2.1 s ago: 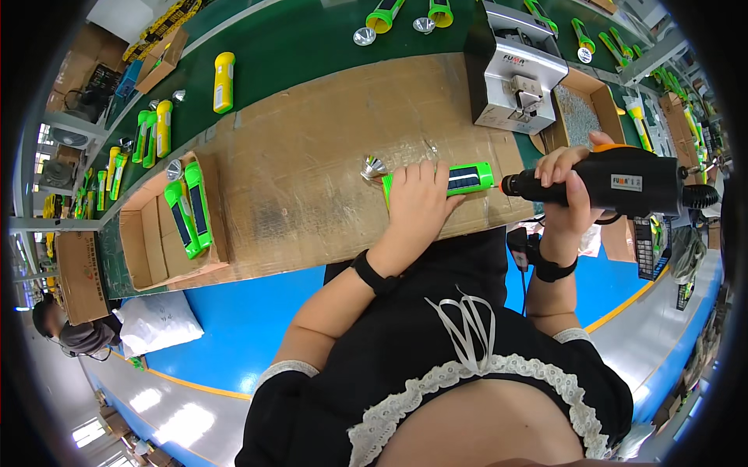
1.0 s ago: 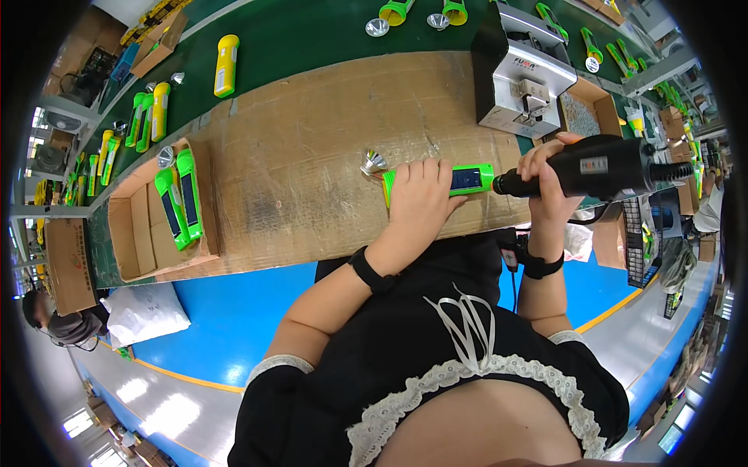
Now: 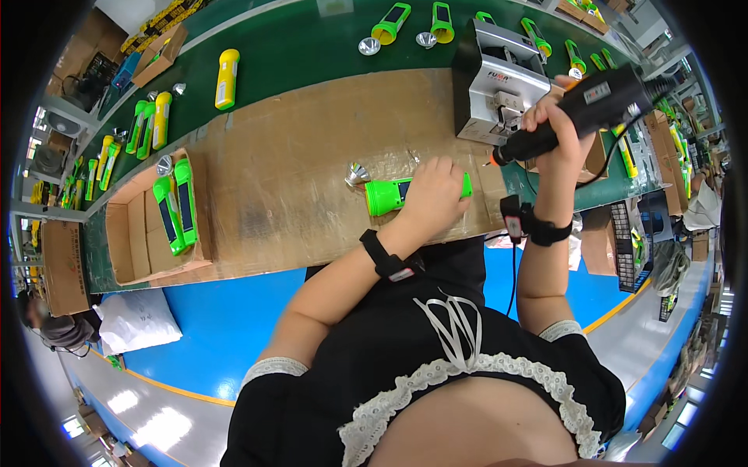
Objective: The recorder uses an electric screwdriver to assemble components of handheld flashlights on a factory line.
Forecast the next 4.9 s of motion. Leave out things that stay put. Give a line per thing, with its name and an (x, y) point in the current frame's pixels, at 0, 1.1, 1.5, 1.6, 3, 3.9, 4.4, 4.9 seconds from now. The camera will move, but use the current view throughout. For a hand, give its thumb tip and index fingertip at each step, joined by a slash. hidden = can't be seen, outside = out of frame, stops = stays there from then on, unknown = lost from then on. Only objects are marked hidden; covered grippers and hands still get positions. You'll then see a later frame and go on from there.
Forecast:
black electric screwdriver: (579, 113) (517, 118) (516, 115) (515, 114) (536, 185) (509, 182) (480, 185) (594, 146)
left hand: (465, 200)/(460, 173) (459, 201)/(451, 175) (460, 200)/(451, 175) (461, 198)/(450, 175) (414, 203)/(404, 173) (416, 203)/(404, 171) (404, 208)/(398, 179) (399, 210)/(395, 176)
right hand: (549, 106)/(559, 77) (474, 134)/(487, 107) (473, 135)/(488, 107) (472, 135)/(487, 108) (488, 183)/(509, 129) (458, 185)/(482, 128) (408, 197)/(423, 155) (540, 130)/(568, 91)

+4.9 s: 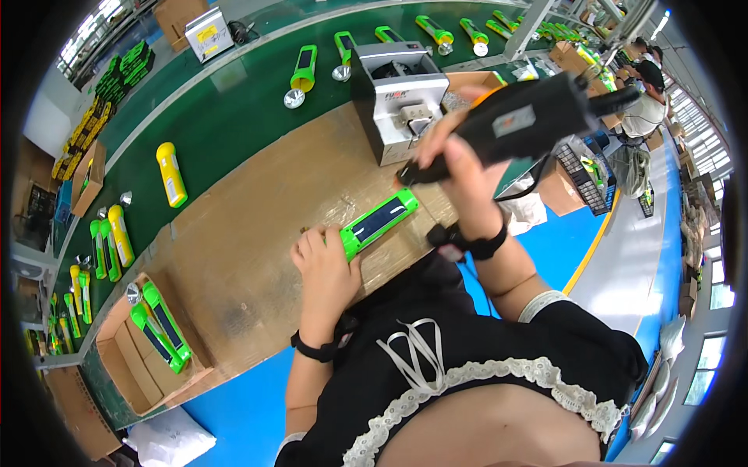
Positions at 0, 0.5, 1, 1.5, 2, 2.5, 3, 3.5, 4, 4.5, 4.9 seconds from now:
black electric screwdriver: (505, 128) (494, 72) (446, 57) (447, 145) (406, 153) (367, 150) (506, 143) (512, 178) (496, 172) (473, 159) (487, 159)
green and yellow solar flashlight: (366, 230) (366, 224) (374, 223) (354, 234) (349, 245) (347, 242) (327, 207) (279, 81) stops
green and yellow solar flashlight: (120, 236) (120, 236) (120, 236) (120, 236) (120, 236) (120, 236) (120, 236) (120, 236) (117, 222) (179, 171) (230, 196)
green and yellow solar flashlight: (171, 174) (171, 174) (171, 174) (171, 174) (171, 174) (171, 174) (171, 174) (171, 174) (135, 208) (223, 174) (259, 203)
left hand: (355, 257)/(338, 228) (355, 257)/(337, 225) (354, 257)/(337, 227) (357, 251)/(338, 222) (359, 251)/(343, 224) (349, 252)/(337, 223) (327, 243)/(301, 227) (215, 142)/(204, 138) (149, 217)/(137, 237) (188, 188)/(209, 195) (223, 214)/(239, 225)
right hand: (446, 141)/(461, 86) (455, 70)/(476, 44) (414, 77)/(416, 52) (391, 171)/(391, 113) (354, 186)/(358, 136) (329, 201)/(320, 164) (446, 166)/(449, 103) (466, 192)/(480, 151) (457, 179)/(475, 143) (429, 169)/(447, 135) (439, 171)/(458, 135)

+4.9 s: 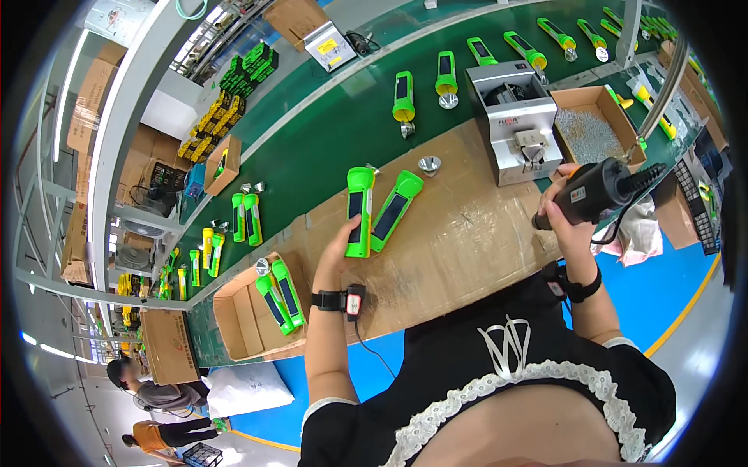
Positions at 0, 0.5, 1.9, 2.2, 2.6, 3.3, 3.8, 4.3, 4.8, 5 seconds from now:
black electric screwdriver: (587, 194) (606, 169) (586, 241) (584, 239) (567, 241) (590, 117) (586, 173) (561, 190) (544, 182) (571, 191)
green and yellow solar flashlight: (359, 211) (369, 228) (460, 271) (464, 270) stops
left hand: (355, 214)/(370, 224) (362, 238)/(377, 240) (485, 278)/(466, 253) (493, 276)/(468, 255) (494, 277)/(468, 255) (496, 265)/(479, 247) (520, 259)/(506, 237) stops
right hand: (542, 202)/(562, 167) (565, 172)/(580, 136) (561, 259)/(562, 195) (558, 251)/(563, 193) (532, 256)/(540, 208) (562, 107)/(575, 74) (565, 183)/(560, 135) (528, 205)/(530, 162) (511, 205)/(512, 170) (544, 202)/(545, 153)

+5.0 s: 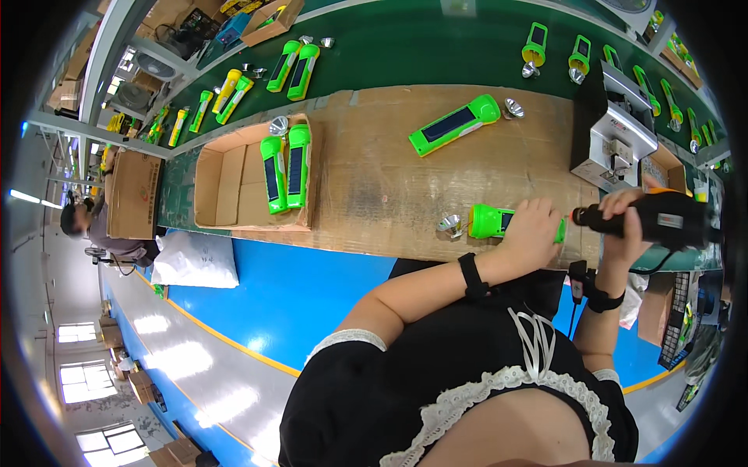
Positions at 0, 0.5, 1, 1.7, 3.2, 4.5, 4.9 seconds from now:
black electric screwdriver: (651, 218) (683, 158) (641, 231) (622, 236) (600, 213) (686, 173) (664, 165)
green and yellow solar flashlight: (515, 225) (515, 221) (528, 209) (525, 205) (527, 206) (533, 209) (533, 210)
left hand: (556, 247)/(555, 220) (494, 235)/(495, 204) (523, 231)/(519, 199) (522, 225)/(520, 193) (523, 226)/(520, 193) (502, 225)/(511, 193) (495, 223)/(510, 192)
right hand: (628, 211)/(645, 172) (669, 138)/(681, 126) (624, 228)/(640, 181) (585, 221)/(616, 183) (558, 202)/(587, 169) (667, 145)/(689, 139) (648, 151)/(653, 125)

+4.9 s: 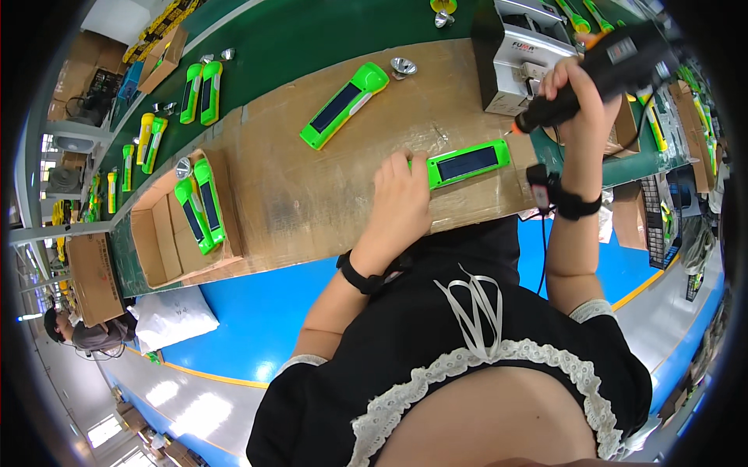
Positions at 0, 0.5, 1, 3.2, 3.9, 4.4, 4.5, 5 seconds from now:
black electric screwdriver: (596, 77) (555, 122) (498, 101) (578, 126) (635, 84) (609, 50) (607, 81) (593, 149)
green and yellow solar flashlight: (453, 167) (448, 169) (451, 172) (403, 8) stops
green and yellow solar flashlight: (345, 105) (345, 105) (345, 105) (396, 145) (422, 162) stops
left hand: (418, 192)/(424, 155) (426, 192)/(428, 155) (440, 189)/(438, 155) (401, 171)/(406, 130) (445, 176)/(423, 153) stops
right hand: (571, 66)/(572, 35) (489, 127)/(511, 71) (450, 127)/(453, 87) (601, 122)/(598, 121) (603, 60)/(623, 44) (580, 42)/(584, 20) (583, 72)/(585, 40) (551, 145)/(568, 97)

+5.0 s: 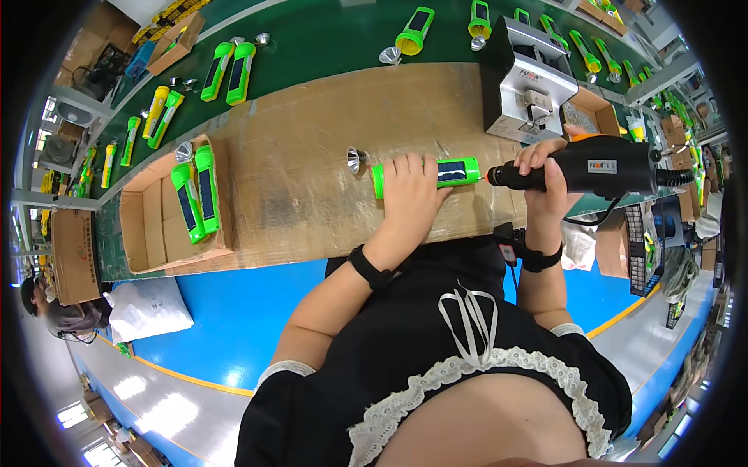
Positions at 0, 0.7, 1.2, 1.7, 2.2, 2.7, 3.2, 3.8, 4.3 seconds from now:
black electric screwdriver: (584, 167) (561, 152) (631, 151) (607, 81) (595, 140) (567, 122) (547, 118) (617, 104) (603, 122)
green and yellow solar flashlight: (425, 175) (425, 173) (440, 178) stops
left hand: (447, 187)/(428, 165) (447, 189)/(427, 166) (453, 195)/(440, 166) (451, 198)/(437, 167) (450, 197)/(438, 164) (448, 196)/(435, 163) (455, 196)/(440, 166) (449, 196)/(436, 166) (417, 200)/(408, 164)
right hand: (548, 162)/(564, 122) (514, 151)/(532, 122) (604, 139)/(619, 95) (580, 70)/(591, 50) (553, 131)/(571, 96) (528, 121)/(541, 94) (510, 124)/(520, 98) (587, 85)/(609, 70) (574, 114)/(579, 81)

